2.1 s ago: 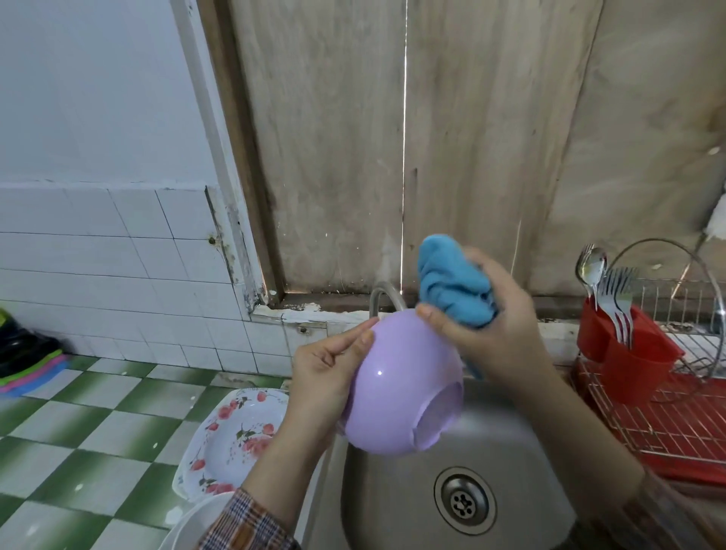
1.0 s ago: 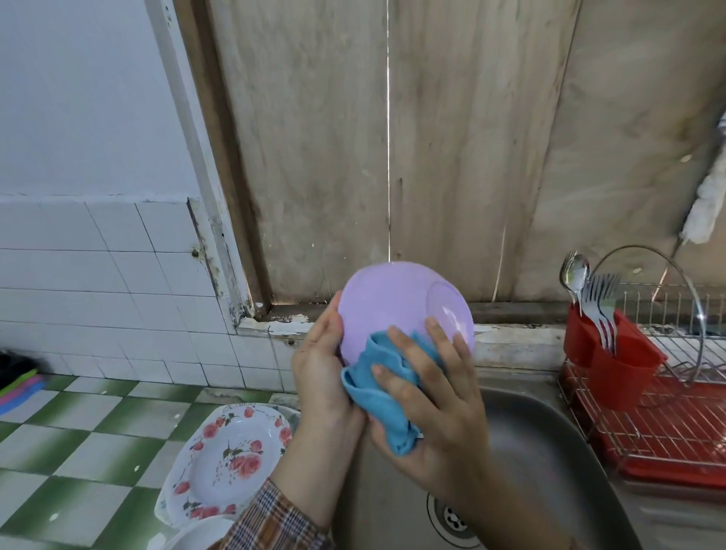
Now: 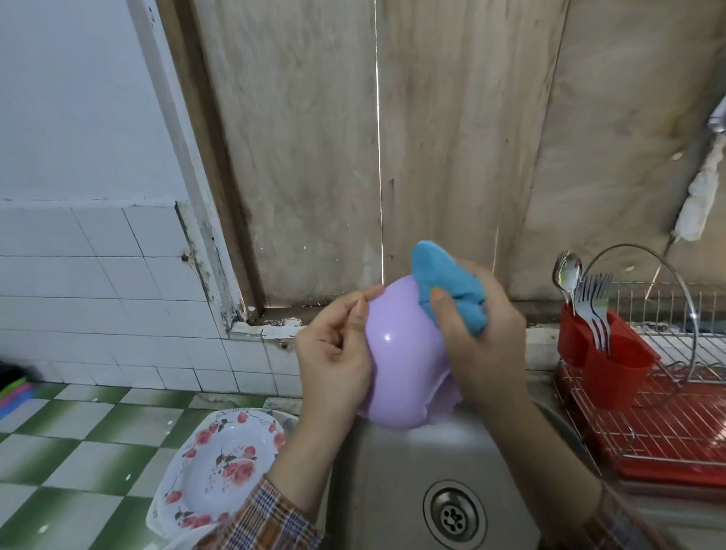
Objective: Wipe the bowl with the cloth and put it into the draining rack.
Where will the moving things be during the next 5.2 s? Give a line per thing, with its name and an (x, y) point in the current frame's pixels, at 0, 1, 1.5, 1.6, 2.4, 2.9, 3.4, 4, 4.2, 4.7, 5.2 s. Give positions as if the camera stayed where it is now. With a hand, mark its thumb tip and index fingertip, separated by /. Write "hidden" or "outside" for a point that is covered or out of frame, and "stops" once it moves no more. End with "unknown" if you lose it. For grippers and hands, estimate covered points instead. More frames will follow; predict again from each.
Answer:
purple plastic bowl: (408, 354) (402, 334) (423, 302) (428, 300) (419, 389) (408, 393) (409, 400) (423, 399) (412, 387) (402, 413) (419, 432)
blue cloth: (448, 286) (448, 332) (462, 392) (479, 386) (434, 317) (432, 338) (447, 339) (500, 354) (505, 400) (516, 488) (526, 531)
left hand: (361, 302)/(379, 290) (322, 314)/(336, 299) (360, 328)/(374, 303) (366, 324)/(381, 300) (369, 309)/(394, 308) (365, 311)/(394, 307) (379, 315)/(405, 314) (327, 337)/(345, 331) (321, 377)/(332, 357) (328, 399)/(334, 375) (388, 434)/(360, 325)
right hand: (432, 290)/(431, 274) (431, 343)/(436, 305) (443, 392)/(472, 337) (471, 372)/(502, 316) (421, 313)/(413, 294) (427, 338)/(404, 297) (434, 339)/(414, 304) (497, 326)/(472, 321) (493, 351)/(490, 363) (455, 500)/(467, 355) (463, 519)/(488, 374)

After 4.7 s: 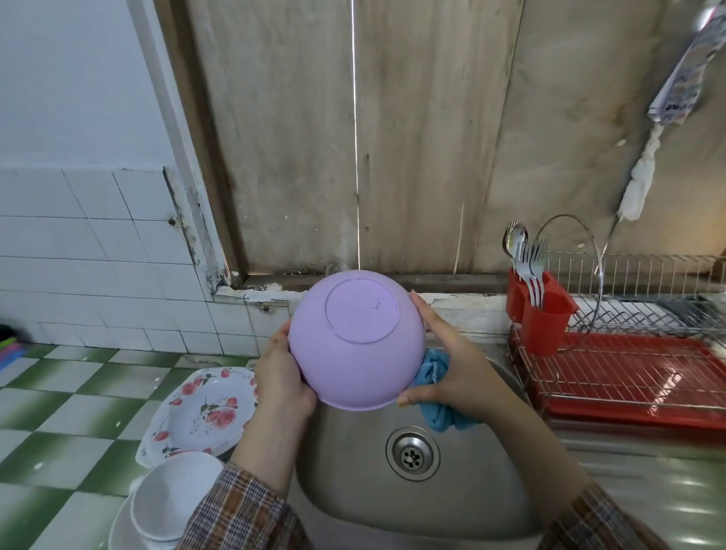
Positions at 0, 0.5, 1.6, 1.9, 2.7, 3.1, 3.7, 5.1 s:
purple plastic bowl: (356, 339) (361, 340) outside outside outside outside outside hidden
blue cloth: (440, 391) (442, 417) outside outside outside outside outside (299, 470)
left hand: (298, 334)/(303, 315) (333, 333)/(321, 263) outside outside outside outside outside (239, 442)/(232, 434)
right hand: (394, 403)/(409, 291) (398, 414)/(424, 304) outside outside outside outside outside (265, 433)/(246, 423)

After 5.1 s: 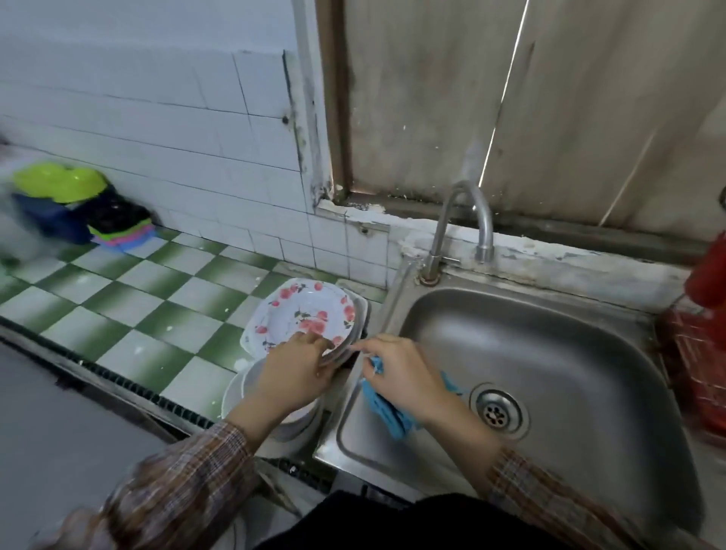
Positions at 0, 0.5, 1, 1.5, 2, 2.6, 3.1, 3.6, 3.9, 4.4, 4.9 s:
blue cloth: (395, 403) (351, 403) (355, 408) (346, 402) (346, 386) (335, 325) (358, 269) (433, 249) (525, 280) (664, 248) (715, 280)
white bowl with blue stripes: (270, 391) (270, 391) (269, 387) (276, 389) (269, 385) (274, 355) (333, 305) (423, 287) (483, 253) (635, 274) (708, 319)
left hand: (340, 360)/(329, 348) (288, 435)/(300, 388) (281, 425)/(282, 425) (288, 400)/(286, 360) (265, 359)/(267, 348) (240, 327)/(246, 335) (331, 271)/(328, 270) (409, 253)/(407, 245) (434, 230)/(471, 232) (571, 211)/(585, 224) (623, 240)/(648, 257)
right hand: (365, 358)/(347, 343) (323, 381)/(279, 377) (324, 389)/(292, 395) (322, 376)/(297, 357) (328, 347)/(328, 358) (312, 299)/(319, 288) (350, 271)/(353, 243) (416, 245)/(426, 218) (496, 284)/(532, 251) (674, 227)/(674, 198) outside

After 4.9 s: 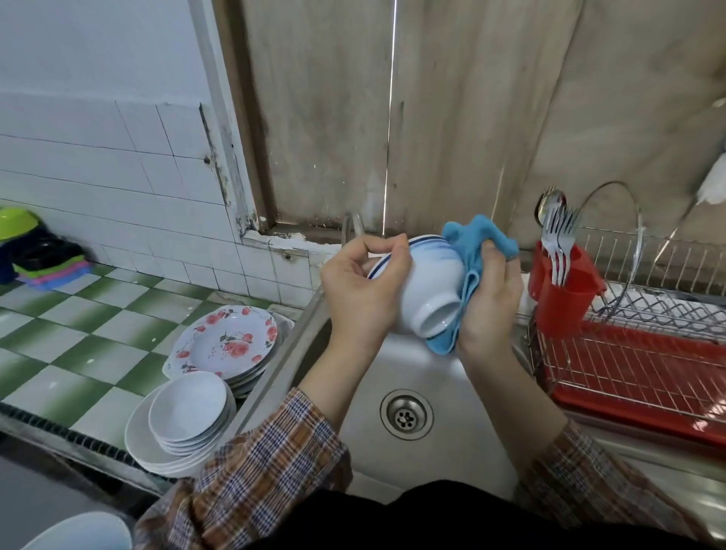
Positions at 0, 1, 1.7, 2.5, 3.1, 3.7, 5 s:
blue cloth: (470, 266) (466, 266) (446, 271) (403, 291) (348, 275) (329, 276) (294, 281)
white bowl with blue stripes: (420, 285) (429, 290) (410, 303) (397, 281) (318, 253) (305, 266) (270, 257)
left hand: (400, 240)/(402, 249) (415, 253)/(420, 257) (431, 259)/(409, 292) (438, 329)/(371, 223) (339, 297)/(316, 208) (334, 304)/(305, 215) (281, 282)/(284, 215)
right hand: (482, 236)/(476, 232) (462, 250)/(461, 234) (451, 249)/(436, 259) (387, 302)/(372, 299) (369, 268)/(335, 269) (296, 260)/(287, 226) (280, 290)/(257, 275)

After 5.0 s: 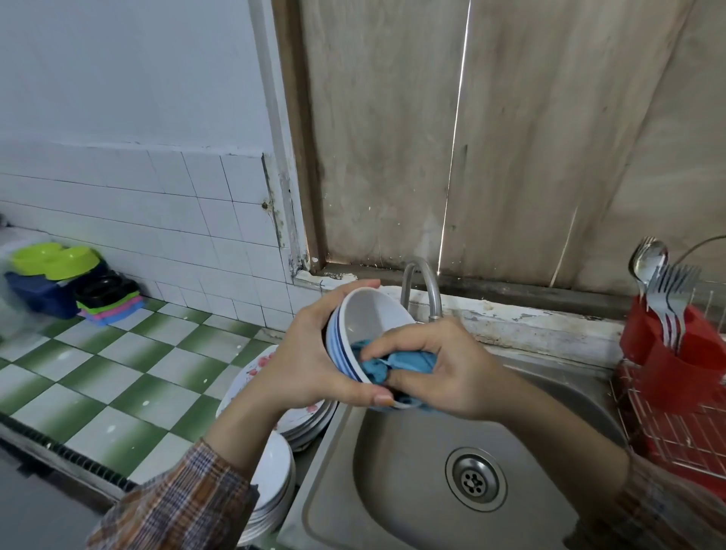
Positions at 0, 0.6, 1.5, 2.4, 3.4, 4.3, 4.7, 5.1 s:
blue cloth: (397, 366) (409, 337) (442, 364) (441, 355) (456, 367) (372, 353) (407, 324) (461, 345)
white bowl with blue stripes: (374, 342) (393, 337) (399, 333) (402, 326) (391, 332) (349, 340) (355, 334) (423, 332)
left hand: (401, 384)/(378, 288) (421, 387)/(396, 282) (419, 386)/(396, 269) (440, 381)/(407, 272) (437, 394)/(397, 275) (375, 378)/(363, 286) (326, 320)/(367, 298) (404, 285)/(450, 319)
right hand: (381, 376)/(357, 360) (396, 333)/(371, 317) (419, 364)/(385, 358) (407, 348)/(384, 335) (418, 368)/(385, 361) (347, 331)/(324, 315) (429, 296)/(410, 290) (404, 377)/(438, 289)

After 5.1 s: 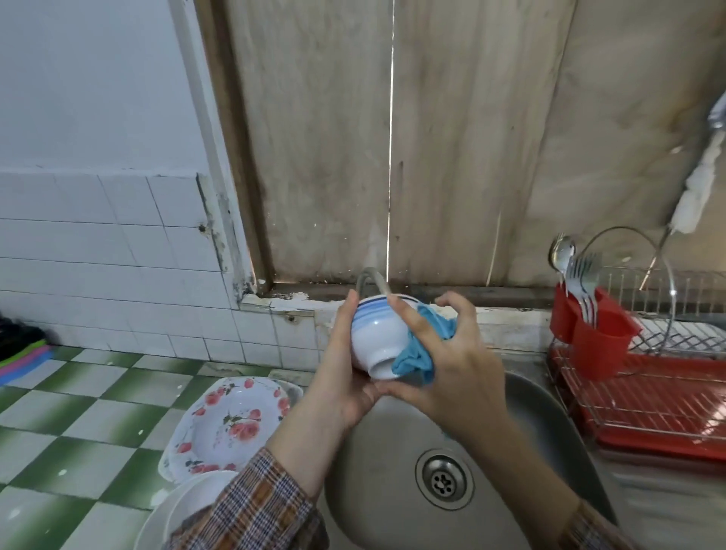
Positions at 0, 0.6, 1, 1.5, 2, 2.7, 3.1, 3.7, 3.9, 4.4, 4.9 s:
blue cloth: (423, 342) (634, 434) outside outside (678, 426) (652, 447) (454, 474) (281, 502) (275, 505) (257, 494) (266, 497)
white bowl with blue stripes: (385, 336) (564, 378) (649, 424) (670, 398) (617, 383) (617, 386) (617, 386) hidden hidden hidden hidden
white bowl with blue stripes: (202, 507) (202, 507) (202, 507) (202, 507) (202, 507) (202, 507) (202, 507) (202, 507) (202, 519) (183, 508) (157, 507)
left hand: (362, 292)/(409, 321) (535, 363)/(530, 391) (629, 404)/(619, 449) (681, 437)/(645, 386) (650, 432)/(607, 381) (617, 433)/(604, 426) (382, 472)/(376, 468) outside/(195, 470) outside/(195, 470) outside/(158, 454) (186, 546)/(149, 470)
right hand: (372, 382)/(396, 291) (567, 454)/(615, 340) (654, 479)/(685, 389) (677, 430)/(678, 363) (629, 407)/(628, 366) (619, 438)/(629, 395) (430, 467)/(414, 412) (242, 514)/(212, 458) (239, 541)/(208, 457) (222, 532)/(191, 445) (225, 515)/(200, 453)

